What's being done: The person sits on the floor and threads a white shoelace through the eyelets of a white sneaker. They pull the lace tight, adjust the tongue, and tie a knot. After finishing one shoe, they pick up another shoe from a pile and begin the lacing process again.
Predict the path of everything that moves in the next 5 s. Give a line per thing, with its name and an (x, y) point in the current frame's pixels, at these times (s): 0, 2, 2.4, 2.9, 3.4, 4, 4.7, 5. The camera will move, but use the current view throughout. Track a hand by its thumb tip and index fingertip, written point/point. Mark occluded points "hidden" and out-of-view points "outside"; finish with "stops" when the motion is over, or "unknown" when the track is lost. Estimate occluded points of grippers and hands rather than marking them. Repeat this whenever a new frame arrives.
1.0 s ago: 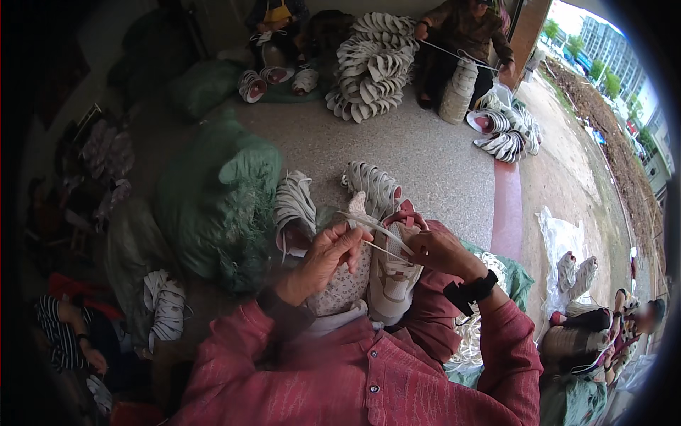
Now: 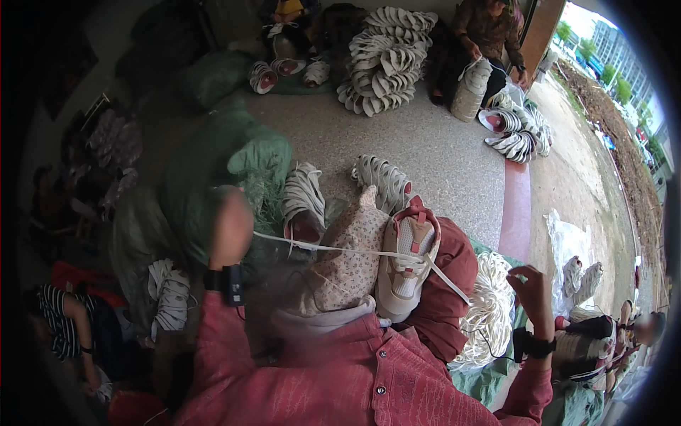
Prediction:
white shoelace: (394, 256) (398, 264) (410, 261) (402, 264) (426, 250) (420, 253) (430, 253) (433, 252)
left hand: (235, 193)/(246, 193) (391, 250)/(385, 250) (386, 256)/(401, 238) (386, 254)/(391, 241) (398, 269)/(395, 257) (397, 262)/(391, 260) (414, 234)/(414, 227) (414, 231)/(416, 220)
right hand: (507, 278)/(506, 278) (403, 270)/(398, 260) (419, 240)/(417, 236) (404, 254)/(401, 248) (490, 209)/(487, 207) (551, 213)/(552, 219) (592, 239)/(587, 225) (599, 237)/(596, 221)

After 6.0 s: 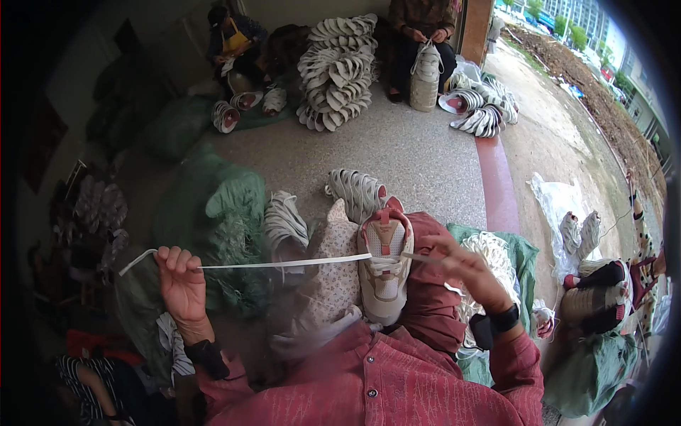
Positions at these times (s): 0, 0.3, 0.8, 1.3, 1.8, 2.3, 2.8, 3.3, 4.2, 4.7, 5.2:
white shoelace: (367, 259) (372, 261) (383, 258) stops
left hand: (156, 253)/(162, 257) (152, 248)/(157, 242) (321, 231)/(331, 241) (373, 241)/(380, 252) (370, 241)/(373, 243) (378, 252)/(374, 243) (382, 251)/(379, 244) (382, 250)/(380, 244) (388, 253)/(388, 250) (386, 250)/(384, 248) (379, 254)/(379, 251)
right hand: (447, 264)/(433, 266) (582, 242)/(577, 243) (461, 237)/(460, 224) (402, 257)/(398, 254) (401, 248)/(397, 246) (403, 251)/(401, 245) (402, 251)/(396, 249) (400, 253)/(394, 249) (401, 258)/(397, 252) (403, 256)/(401, 251) (396, 255)/(392, 252)

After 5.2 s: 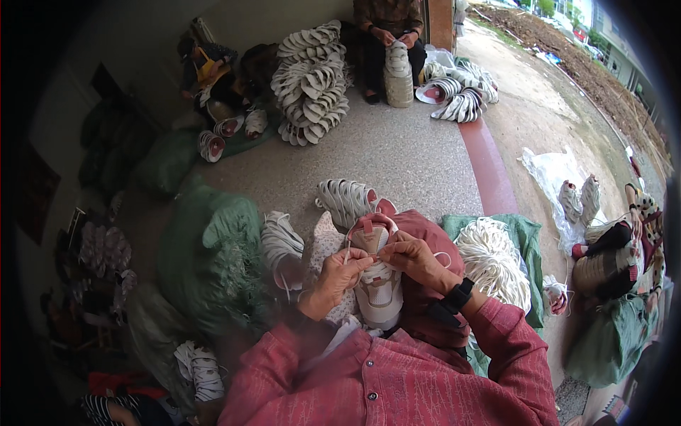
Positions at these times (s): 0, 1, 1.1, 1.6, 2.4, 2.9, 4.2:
white shoelace: (377, 267) (372, 264) (372, 263) (343, 261) (370, 266) stops
left hand: (368, 260)/(368, 258) (366, 261)/(369, 253) (364, 258)/(365, 251) (210, 265)/(210, 267) (355, 263)/(355, 257) (361, 252)/(361, 252) (367, 255)/(364, 252)
right hand: (385, 260)/(381, 257) (380, 255)/(379, 256) (379, 255)/(379, 255) (384, 232)/(377, 226) (370, 246)/(367, 228) (367, 240)/(362, 231) (367, 239)/(361, 230)

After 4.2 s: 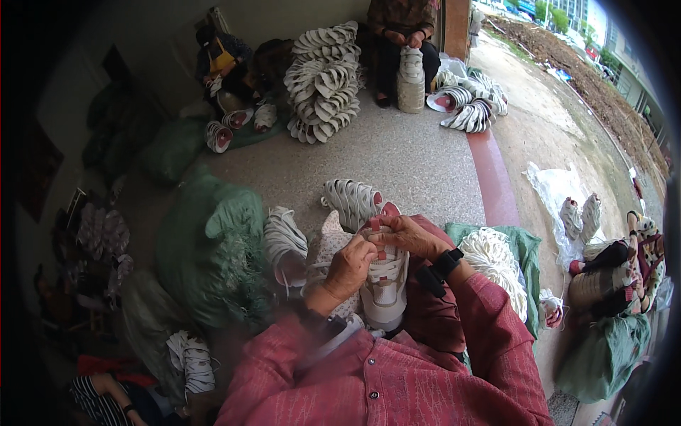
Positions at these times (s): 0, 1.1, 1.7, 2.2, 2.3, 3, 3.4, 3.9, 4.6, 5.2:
white shoelace: (381, 266) (381, 266) (383, 270) (383, 270) (382, 270) (406, 255) (389, 259) (398, 258) (391, 262) (390, 262)
left hand: (375, 255)/(372, 253) (375, 257)/(377, 248) (374, 259)/(376, 232) (378, 262)/(382, 237) (379, 261)/(381, 236) (365, 234)/(361, 229) (329, 259)/(326, 270) (379, 252)/(383, 247) (393, 252)/(395, 250) (391, 257)/(392, 254)
right hand: (376, 240)/(370, 230) (389, 258)/(370, 238) (407, 244)/(402, 242) (391, 262)/(388, 264) (389, 258)/(386, 262) (541, 232)/(538, 231) (530, 229)/(528, 225) (473, 229)/(470, 228) (409, 255)/(409, 258) (412, 253)/(411, 254)

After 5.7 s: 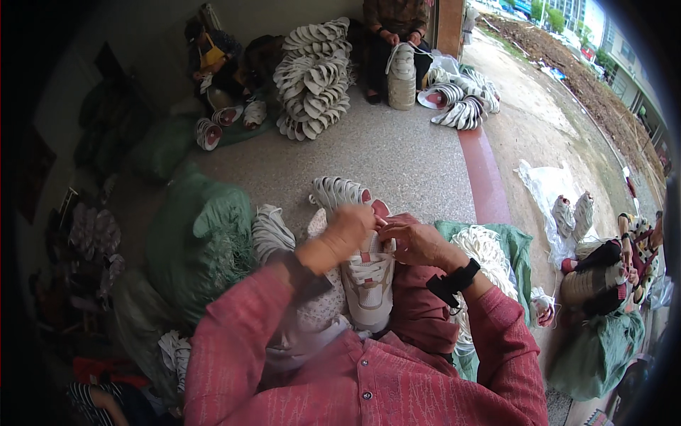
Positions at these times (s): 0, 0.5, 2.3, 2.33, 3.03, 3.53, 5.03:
white shoelace: (368, 268) (377, 264) (353, 250) (352, 249) (341, 262) (350, 258) (356, 269)
left hand: (358, 219)/(356, 219) (380, 256)/(383, 254) (299, 236)/(307, 238) (291, 233)/(298, 234) (203, 258)/(214, 248) (306, 245)/(309, 247) (349, 264)/(346, 267)
right hand: (398, 251)/(383, 237) (395, 250)/(391, 245) (392, 238)/(387, 230) (389, 239)/(384, 232) (369, 247)/(377, 243) (368, 211)/(366, 212) (360, 277)/(353, 265)

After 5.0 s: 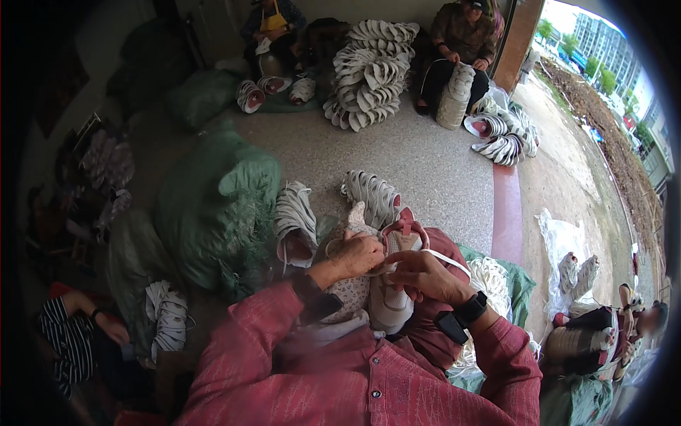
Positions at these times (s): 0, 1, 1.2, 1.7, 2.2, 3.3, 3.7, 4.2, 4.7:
white shoelace: (388, 268) (385, 269) (388, 268) (401, 259) (413, 250) (425, 259) (425, 264) (403, 251) (404, 251)
left hand: (380, 262)/(375, 264) (378, 260)/(379, 248) (379, 262)/(379, 249) (395, 266)/(386, 259) (389, 264)/(380, 263) (427, 252)/(430, 244) (413, 279)/(419, 268) (358, 210)/(351, 211) (305, 215)/(317, 207)
right hand: (396, 278)/(389, 264) (395, 258)/(391, 253) (393, 256)/(389, 253) (434, 219)/(419, 225) (493, 204)/(494, 208) (485, 244)/(470, 237) (441, 313)/(429, 304) (496, 227)/(489, 222) (455, 241)/(450, 237)

